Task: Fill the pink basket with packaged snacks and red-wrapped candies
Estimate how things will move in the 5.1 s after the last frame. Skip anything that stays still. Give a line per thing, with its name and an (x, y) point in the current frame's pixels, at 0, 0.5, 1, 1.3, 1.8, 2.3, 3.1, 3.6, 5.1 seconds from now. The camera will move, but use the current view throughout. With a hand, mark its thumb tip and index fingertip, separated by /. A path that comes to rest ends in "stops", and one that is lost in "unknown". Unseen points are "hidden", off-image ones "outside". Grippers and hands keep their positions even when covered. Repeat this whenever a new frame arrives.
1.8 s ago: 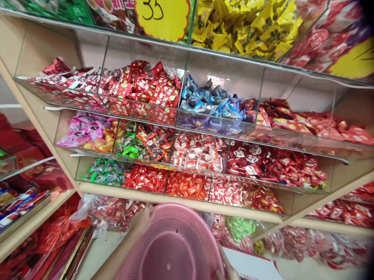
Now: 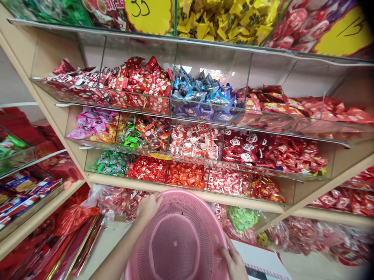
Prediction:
pink plastic basket: (176, 240) (170, 238) (169, 232) (169, 234) (170, 234) (170, 236) (168, 237) (175, 233) (173, 234)
left hand: (162, 195)/(159, 195) (154, 194)/(153, 194) (151, 194)/(151, 193) (152, 193)/(151, 193) (163, 186)/(159, 194) (164, 186)/(159, 195) (166, 187)/(158, 193) (165, 193)/(159, 194) (165, 192)/(157, 195)
right hand: (222, 243)/(220, 231) (214, 238)/(212, 229) (213, 235)/(214, 229) (213, 237)/(212, 230) (214, 244)/(211, 235) unknown

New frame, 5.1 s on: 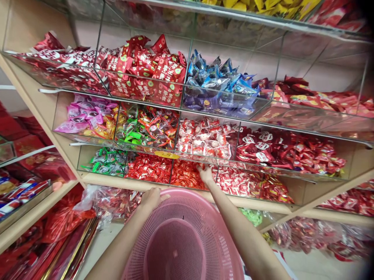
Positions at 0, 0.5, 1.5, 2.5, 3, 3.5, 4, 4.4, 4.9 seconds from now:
handful of red-wrapped candies: hidden (205, 177) hidden outside outside stops
handful of red-wrapped candies: hidden hidden hidden hidden hidden hidden (193, 178) (198, 172) (179, 214)

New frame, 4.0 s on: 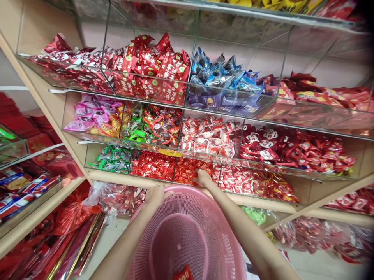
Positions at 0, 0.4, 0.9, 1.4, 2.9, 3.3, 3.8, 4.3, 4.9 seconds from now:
handful of red-wrapped candies: (196, 176) (200, 170) (182, 210) outside hidden hidden hidden hidden hidden
right hand: (193, 180)/(194, 175) (195, 173)/(197, 171) (177, 219)/(177, 213) outside (186, 160)/(188, 155) (183, 168)/(187, 161) (185, 179)/(184, 171) (186, 180)/(190, 165) (187, 179)/(192, 167)

